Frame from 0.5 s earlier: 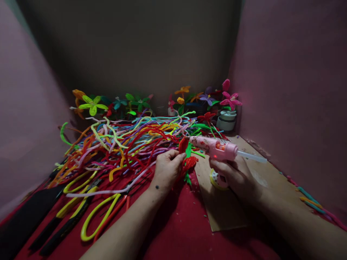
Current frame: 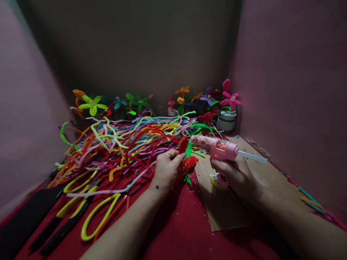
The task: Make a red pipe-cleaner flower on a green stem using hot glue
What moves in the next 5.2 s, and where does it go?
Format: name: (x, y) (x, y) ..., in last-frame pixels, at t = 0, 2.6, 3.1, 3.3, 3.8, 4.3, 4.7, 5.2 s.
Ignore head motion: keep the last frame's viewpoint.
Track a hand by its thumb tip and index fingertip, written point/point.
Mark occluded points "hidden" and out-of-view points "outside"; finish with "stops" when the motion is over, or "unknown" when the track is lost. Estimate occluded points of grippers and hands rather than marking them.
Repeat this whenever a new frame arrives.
pink hot glue gun: (219, 149) (214, 158) stops
right hand: (213, 160)/(212, 164) (206, 169)/(194, 158) (206, 168)/(200, 170) (207, 165)/(200, 161) (207, 166)/(197, 161) (206, 168)/(195, 161) (205, 168)/(194, 154) (205, 167)/(192, 150)

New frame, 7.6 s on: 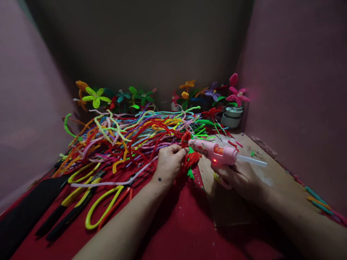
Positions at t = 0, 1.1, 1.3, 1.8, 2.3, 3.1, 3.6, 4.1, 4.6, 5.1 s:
pink hot glue gun: (219, 153) (224, 149) (223, 148) (218, 153) (223, 150) (233, 138) (270, 166) (268, 169) (270, 170) (270, 170)
red pipe-cleaner petal: (185, 139) (184, 138) (183, 138) (185, 138) (186, 139) (186, 139) (185, 136) (182, 134) (176, 131) (180, 134)
red pipe-cleaner petal: (194, 158) (194, 158) (194, 158) (194, 158) (194, 158) (194, 158) (194, 158) (194, 158) (201, 144) (209, 129)
left hand: (189, 149)/(184, 158) (190, 148)/(183, 159) (191, 147)/(182, 156) (190, 149)/(183, 159) (191, 148)/(183, 159) (193, 148)/(184, 159) (193, 147)/(184, 156) (189, 144)/(186, 150) (183, 140)/(177, 150) (188, 143)/(184, 150)
right hand: (211, 163)/(204, 166) (215, 162)/(217, 168) (215, 160)/(215, 168) (210, 163)/(211, 169) (213, 161)/(217, 171) (224, 149)/(215, 143) (273, 171)/(271, 168) (279, 169)/(271, 160) (198, 161)/(190, 165) (214, 138)/(205, 129)

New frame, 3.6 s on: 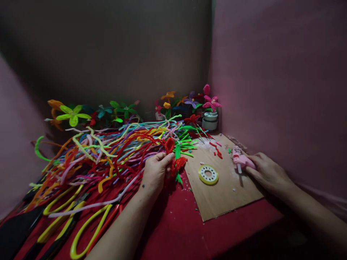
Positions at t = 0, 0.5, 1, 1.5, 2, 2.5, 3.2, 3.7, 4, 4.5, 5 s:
red pipe-cleaner petal: (169, 145) (166, 143) (160, 142) (164, 144) (168, 142) (170, 144) (172, 144) (168, 143) (169, 144) (169, 144) (172, 146)
red pipe-cleaner petal: (180, 163) (180, 163) (185, 150) (189, 136) (189, 137) (188, 139) (183, 141) (177, 141) (175, 143) (178, 142) (178, 143)
left hand: (177, 154)/(170, 163) (173, 151)/(171, 157) (167, 149)/(163, 159) (171, 151)/(169, 158) (174, 151)/(175, 157) (177, 151)/(177, 157) (179, 154)/(176, 158) (175, 151)/(170, 155) (176, 152)/(170, 156) (179, 153)/(174, 154) (179, 154)/(178, 155)
right hand: (245, 164)/(244, 161) (247, 162)/(241, 155) (183, 166)/(176, 170) (194, 143)/(186, 136) (189, 149)/(193, 145) (188, 153)/(186, 149) (188, 152)/(186, 147) (182, 155)/(182, 148) (178, 154)/(180, 151) (183, 152)/(181, 151) (182, 153)/(181, 151)

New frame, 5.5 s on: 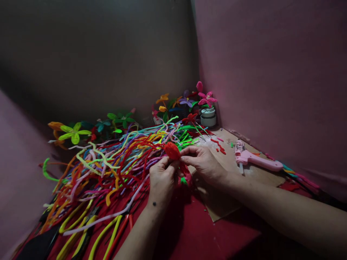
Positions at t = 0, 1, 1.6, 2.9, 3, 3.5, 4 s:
red pipe-cleaner petal: (171, 151) (174, 153) (176, 154) (180, 156) stops
red pipe-cleaner petal: (175, 150) (177, 151) (178, 152) (181, 155) stops
left hand: (181, 159)/(182, 161) (179, 161)/(183, 168) (182, 161)/(181, 163) (175, 162)/(174, 157) (175, 161)/(174, 157) (171, 157)/(169, 155) (173, 160)/(172, 157)
right hand: (180, 160)/(178, 158) (180, 160)/(180, 162) (183, 159)/(176, 158) (186, 157)/(182, 155) (186, 158)/(181, 156) (185, 159)/(181, 160) (190, 156)/(183, 157)

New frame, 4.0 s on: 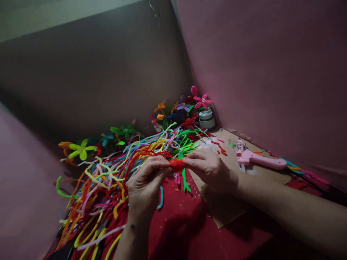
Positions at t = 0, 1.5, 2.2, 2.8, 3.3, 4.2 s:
red pipe-cleaner petal: (177, 165) (178, 167) (178, 172) stops
red pipe-cleaner petal: (178, 165) (178, 166) (179, 171) stops
right hand: (188, 164)/(181, 165) (189, 165)/(180, 165) (186, 173)/(184, 180) (186, 180)/(195, 184) (189, 184)/(193, 187) (185, 180)/(197, 186)

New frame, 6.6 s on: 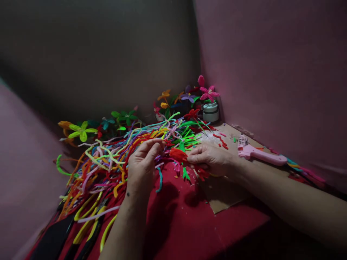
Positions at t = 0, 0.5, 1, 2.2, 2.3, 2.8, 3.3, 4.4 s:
red pipe-cleaner petal: (178, 155) (185, 147) (181, 156) (180, 157) (181, 156) (195, 162) (198, 151) (192, 133)
red pipe-cleaner petal: (179, 155) (186, 146) (182, 155) (181, 156) (182, 155) (197, 161) (200, 150) (193, 133)
left hand: (161, 145)/(162, 143) (166, 146)/(169, 155) (174, 152)/(175, 149) (170, 151)/(170, 143) (159, 146)/(162, 138) (161, 144)/(162, 151) (187, 164)/(187, 156) (174, 151)/(172, 149)
right hand: (186, 162)/(198, 166) (192, 155)/(191, 159) (187, 161)/(190, 169) (187, 166)/(190, 173) (187, 166)/(190, 172) (199, 172)/(200, 180) (200, 163)/(201, 172) (192, 146)/(192, 145)

